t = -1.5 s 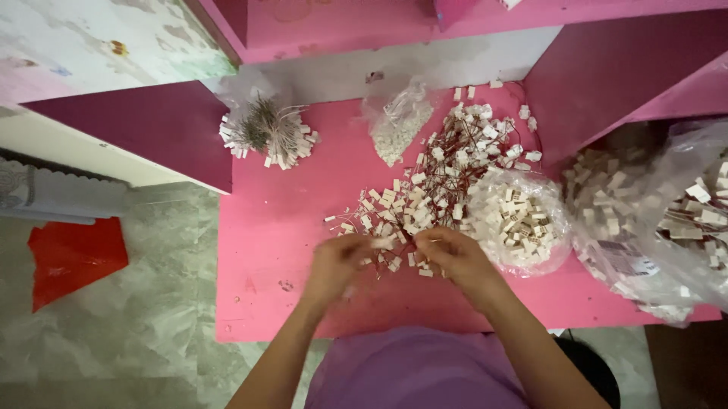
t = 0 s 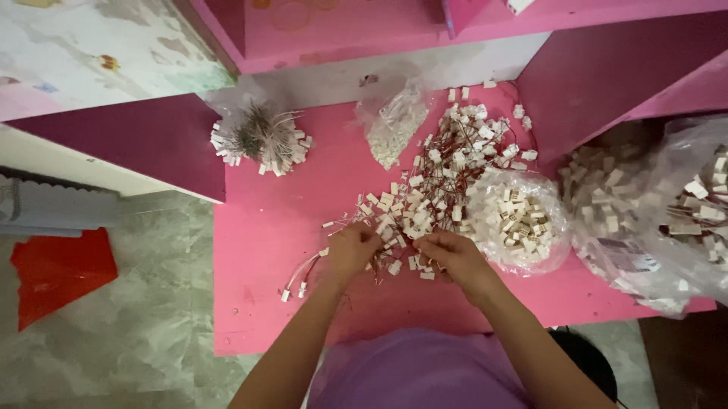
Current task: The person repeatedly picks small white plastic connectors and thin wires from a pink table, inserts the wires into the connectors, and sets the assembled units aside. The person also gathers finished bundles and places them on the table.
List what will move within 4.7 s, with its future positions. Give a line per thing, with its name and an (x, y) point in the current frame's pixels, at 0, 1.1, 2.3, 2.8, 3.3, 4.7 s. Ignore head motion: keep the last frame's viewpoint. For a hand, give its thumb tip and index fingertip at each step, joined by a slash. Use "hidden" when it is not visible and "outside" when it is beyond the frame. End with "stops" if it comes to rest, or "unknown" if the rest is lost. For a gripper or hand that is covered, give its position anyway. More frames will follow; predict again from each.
red and white wire assembly with white connectors: (384, 250) (407, 229) (417, 257) (415, 254) stops
left hand: (378, 239)/(373, 237) (410, 236)/(416, 232) (426, 242)/(436, 248) (423, 247)/(431, 254) (409, 250)/(413, 259) (412, 254)/(412, 266)
right hand: (424, 244)/(417, 246) (431, 236)/(418, 240) (444, 228)/(444, 240) (440, 230)/(430, 231) (452, 239)/(438, 223) (436, 250)/(432, 221)

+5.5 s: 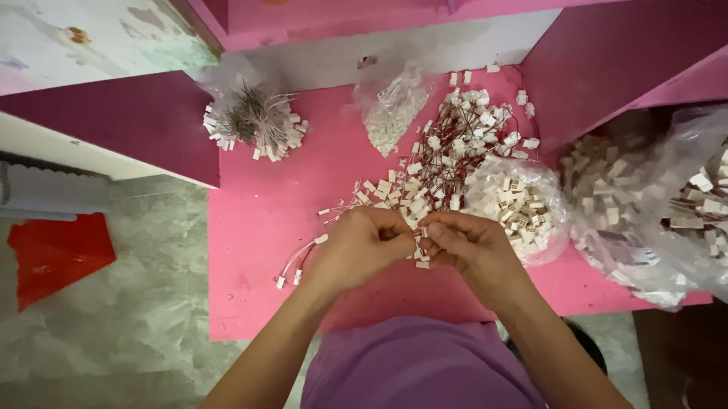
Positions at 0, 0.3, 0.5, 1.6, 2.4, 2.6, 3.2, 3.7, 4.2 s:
left hand: (409, 244)/(405, 248) (411, 246)/(409, 247) (404, 250)/(399, 249) (353, 207)/(342, 200) (416, 231)/(421, 220) (422, 236)/(426, 219) (422, 243)/(425, 226) (415, 247)/(418, 227) (409, 255)/(415, 237)
right hand: (440, 227)/(425, 225) (427, 235)/(415, 233) (423, 244)/(412, 242) (436, 229)/(429, 231) (436, 220)/(425, 226) (445, 219)/(437, 222) (442, 225)/(440, 230) (436, 229)/(434, 234) (430, 239)/(426, 243)

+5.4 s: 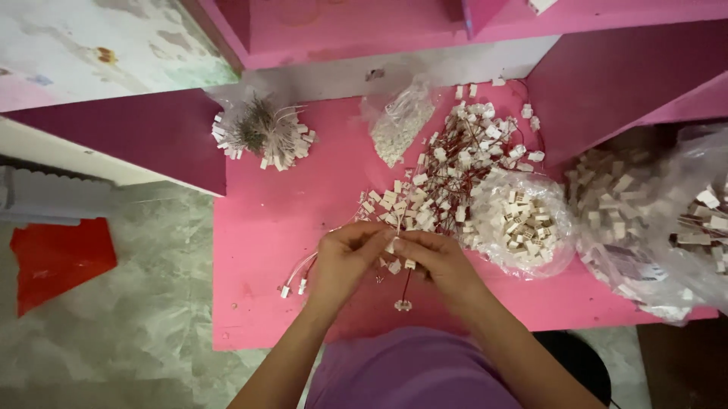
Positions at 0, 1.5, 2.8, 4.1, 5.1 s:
red and white wire assembly with white connectors: (406, 273) (434, 247) (426, 229) (413, 257) (437, 242)
left hand: (386, 233)/(390, 231) (425, 242)/(428, 246) (416, 252)/(422, 257) (354, 221)/(352, 221) (423, 247)/(426, 226)
right hand: (400, 245)/(392, 243) (441, 224)/(432, 221) (429, 225)/(425, 219) (433, 232)/(425, 244) (438, 226)/(442, 230)

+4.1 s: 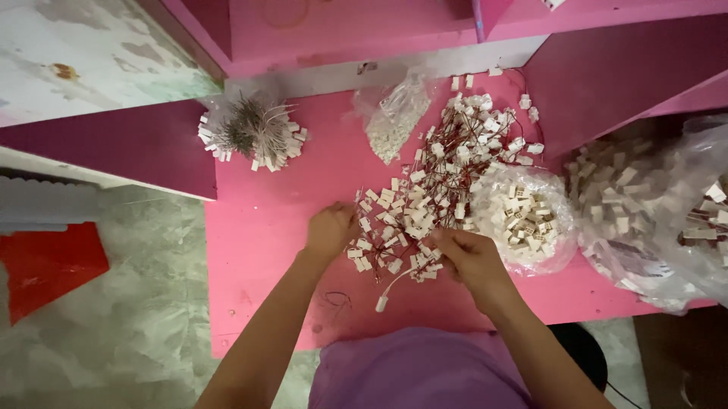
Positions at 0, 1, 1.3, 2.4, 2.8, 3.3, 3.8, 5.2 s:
red and white wire assembly with white connectors: (414, 267) (449, 271) (456, 277) (303, 258) (287, 269) stops
red wire with white connectors: hidden hidden hidden hidden (385, 254) (404, 255) (406, 255) (413, 289)
left hand: (352, 222)/(350, 221) (424, 254)/(427, 231) (425, 256)/(429, 235) (301, 248)/(301, 245) (374, 248)/(373, 242) (394, 257)/(398, 249) (398, 241)/(404, 239) (423, 255)/(434, 270)
right hand: (434, 235)/(425, 247) (439, 231)/(443, 234) (450, 233)/(443, 232) (461, 236)/(456, 239) (447, 246)/(443, 249) (424, 236)/(412, 257) (419, 270)/(416, 262) (454, 245)/(442, 247)

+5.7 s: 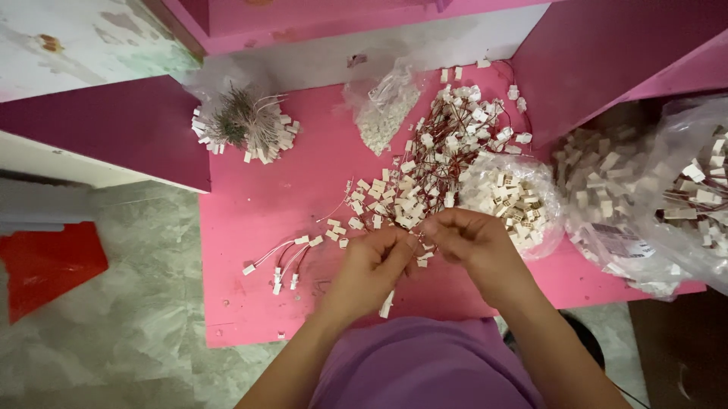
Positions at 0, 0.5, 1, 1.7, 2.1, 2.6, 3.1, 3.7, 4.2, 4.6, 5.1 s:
red wire with white connectors: (400, 270) (391, 270) (396, 269) (393, 263) (391, 262) (393, 262) (395, 255) (403, 269) (406, 259) (414, 245) (413, 257)
left hand: (412, 238)/(419, 255) (406, 237)/(411, 259) (407, 234)/(415, 255) (410, 231)/(414, 252) (414, 229)/(416, 255) (409, 226)/(418, 250) (405, 239)/(408, 248) (337, 186)/(338, 184) (355, 184)/(353, 179) (403, 237)/(405, 226) (409, 253)/(413, 241)
right hand: (433, 228)/(422, 225) (450, 229)/(436, 207) (452, 221)/(445, 202) (438, 232)/(429, 217) (438, 231)/(430, 216) (436, 230)/(428, 215) (429, 230)/(419, 216) (436, 243)/(430, 249) (428, 235)/(422, 245) (418, 232)/(408, 238) (419, 246)/(414, 250)

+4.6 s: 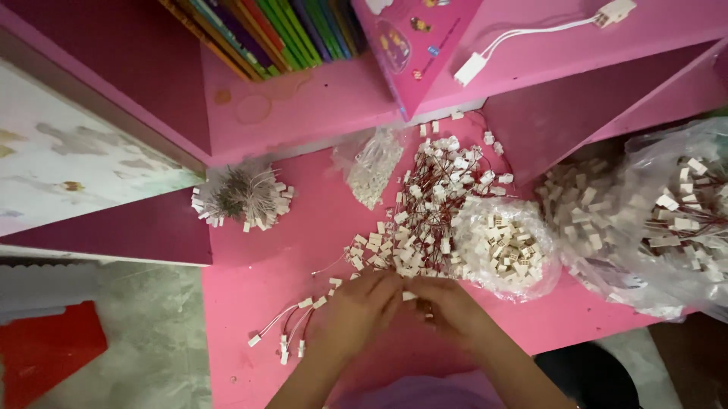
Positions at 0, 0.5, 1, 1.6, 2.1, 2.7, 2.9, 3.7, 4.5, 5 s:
red wire with white connectors: (409, 298) (410, 311) (404, 311) (384, 349) (453, 318) (462, 320) (469, 310) (455, 345) (454, 315) (438, 337)
white wire with white connector: hidden hidden hidden hidden hidden (403, 200) (406, 198) (449, 252) (443, 259) (427, 301)
left hand: (397, 293)/(397, 282) (404, 308)/(407, 296) (396, 323)/(396, 305) (375, 366)/(376, 351) (361, 260)/(360, 257) (405, 202)/(396, 188) (409, 204)/(393, 191) (441, 312)/(445, 288) (437, 296)/(431, 293) (415, 287)/(425, 284)
right hand: (412, 283)/(403, 290) (414, 298)/(411, 302) (426, 298)/(416, 296) (400, 340)/(397, 340) (483, 295)/(473, 297) (490, 294)/(482, 297) (492, 285)/(485, 292) (455, 296)/(446, 303) (447, 316)/(447, 309) (441, 318)/(439, 321)

